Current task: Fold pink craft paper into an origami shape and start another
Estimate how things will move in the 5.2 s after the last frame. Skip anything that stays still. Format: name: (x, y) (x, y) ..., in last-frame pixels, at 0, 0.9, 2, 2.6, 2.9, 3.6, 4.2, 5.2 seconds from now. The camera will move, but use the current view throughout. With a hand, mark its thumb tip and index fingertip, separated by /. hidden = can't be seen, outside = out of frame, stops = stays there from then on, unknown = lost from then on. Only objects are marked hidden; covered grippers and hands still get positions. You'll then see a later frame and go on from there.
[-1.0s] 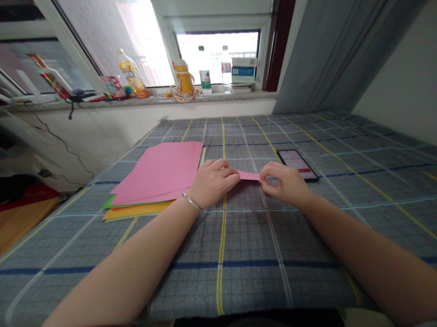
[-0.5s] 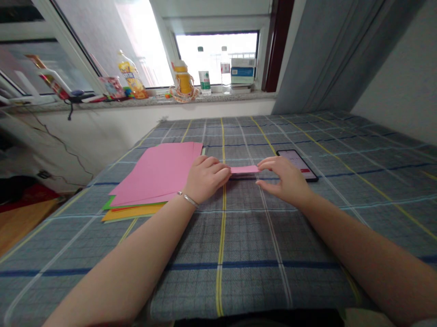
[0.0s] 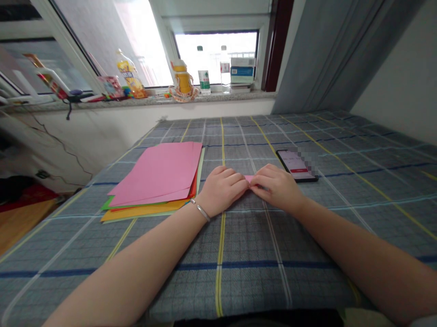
folded pink paper sheet: (249, 180) (246, 178) (243, 172) (243, 177) (243, 179) (241, 172) (253, 177) (251, 184)
left hand: (248, 187)/(244, 187) (232, 178)/(231, 181) (215, 170)/(215, 172) (218, 189)/(218, 191) (220, 191)/(218, 196) (226, 184)/(219, 178) (231, 186)/(236, 185) (231, 189)/(235, 183)
right hand: (251, 186)/(253, 189) (262, 180)/(263, 184) (269, 174)/(271, 177) (268, 182)/(270, 184) (272, 186)/(274, 188) (263, 182)/(262, 170) (269, 175)/(265, 157) (272, 177)/(265, 162)

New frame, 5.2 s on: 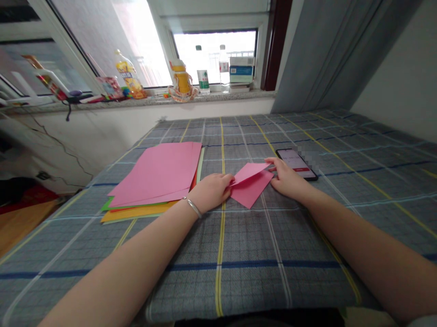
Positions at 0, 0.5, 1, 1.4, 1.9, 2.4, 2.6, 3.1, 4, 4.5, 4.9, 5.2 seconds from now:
folded pink paper sheet: (251, 183) (246, 180) (241, 178) (241, 178) (240, 177) (246, 175) (252, 180) (247, 176) (244, 176) stops
left hand: (230, 189)/(234, 183) (227, 184)/(222, 188) (227, 185)/(224, 191) (230, 187)/(231, 187) (229, 185)/(229, 185) (236, 193)/(233, 193) (234, 196)/(229, 196) (235, 191)/(230, 196) (238, 191)/(230, 196) (237, 193)/(232, 190) (234, 194)/(231, 191) (232, 195)/(231, 194)
right hand: (271, 176)/(264, 161) (270, 180)/(264, 167) (267, 191)/(244, 182) (265, 203)/(240, 188) (270, 203)/(240, 189) (256, 204)/(237, 196) (251, 204)/(238, 201) (251, 195)/(245, 196) (251, 183)/(254, 182) (251, 182)/(257, 185) stops

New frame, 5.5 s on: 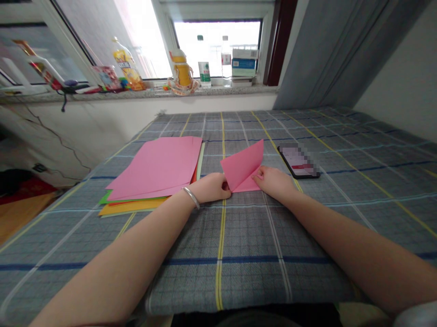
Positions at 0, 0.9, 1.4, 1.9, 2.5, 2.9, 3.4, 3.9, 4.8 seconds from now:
left hand: (229, 193)/(231, 192) (239, 184)/(245, 175) (243, 187)/(249, 180) (243, 185)/(250, 178) (245, 186)/(249, 180) (245, 187)/(248, 179) (244, 192)/(249, 178) (237, 193)/(242, 172) (233, 193)/(238, 172)
right hand: (255, 176)/(259, 179) (255, 176)/(258, 178) (255, 176)/(259, 177) (255, 176)/(259, 177) (246, 183)/(255, 180) (243, 189)/(255, 180) (248, 192)/(254, 172) (256, 191)/(269, 157) (281, 190)/(281, 165)

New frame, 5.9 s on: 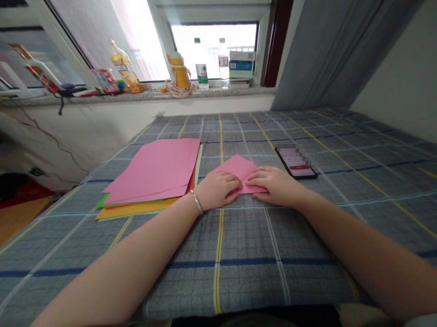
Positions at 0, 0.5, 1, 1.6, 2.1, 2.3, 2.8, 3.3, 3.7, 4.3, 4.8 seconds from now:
folded pink paper sheet: (242, 171) (240, 167) (242, 168) (239, 164) (239, 164) (239, 165) (239, 166) (241, 168) (241, 169) (237, 167) (230, 166)
left hand: (238, 194)/(242, 190) (244, 189)/(242, 189) (240, 181)/(238, 184) (232, 173)/(231, 175) (231, 176)/(233, 177) (235, 178)/(236, 179) (241, 182)/(238, 183) (233, 178)/(231, 179) (232, 182)/(230, 182) (247, 192)/(248, 178) (233, 180)/(234, 175)
right hand: (255, 195)/(247, 187) (249, 187)/(250, 189) (258, 180)/(258, 182) (270, 173)/(269, 173) (257, 175)/(257, 170) (254, 176)/(255, 179) (247, 182)/(249, 184) (260, 175)/(260, 176) (259, 178)/(259, 180) (253, 183)/(254, 186) (264, 177)/(263, 178)

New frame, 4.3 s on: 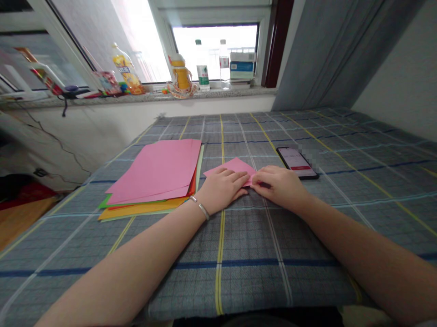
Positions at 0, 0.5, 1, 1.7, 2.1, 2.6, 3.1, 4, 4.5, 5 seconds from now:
folded pink paper sheet: (239, 168) (232, 167) (232, 166) (245, 165) (249, 177) (251, 182) (254, 184) (253, 184) (249, 184) (247, 183)
left hand: (249, 192)/(250, 179) (235, 181)/(235, 175) (231, 178)/(233, 174) (234, 162)/(237, 165) (226, 172)/(224, 162) (227, 180)/(220, 159) (246, 194)/(250, 179) (249, 203)/(250, 179) (244, 205)/(246, 174) (248, 201)/(244, 174)
right hand: (254, 184)/(256, 187) (266, 177)/(264, 178) (262, 174)/(257, 165) (260, 167)/(256, 162) (263, 177)/(260, 174) (266, 180)/(264, 179) (267, 177)/(266, 158) (270, 192)/(269, 193) (255, 180)/(258, 182) (252, 181)/(252, 181)

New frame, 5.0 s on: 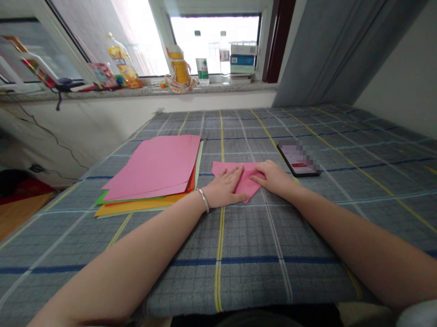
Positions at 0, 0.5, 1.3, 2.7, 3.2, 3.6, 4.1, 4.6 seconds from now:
right hand: (252, 177)/(252, 178) (251, 175)/(254, 174) (252, 175)/(256, 174) (250, 192)/(256, 174) (258, 186)/(263, 171) (266, 181)/(269, 175) (273, 174)/(271, 176) (273, 173)/(264, 155)

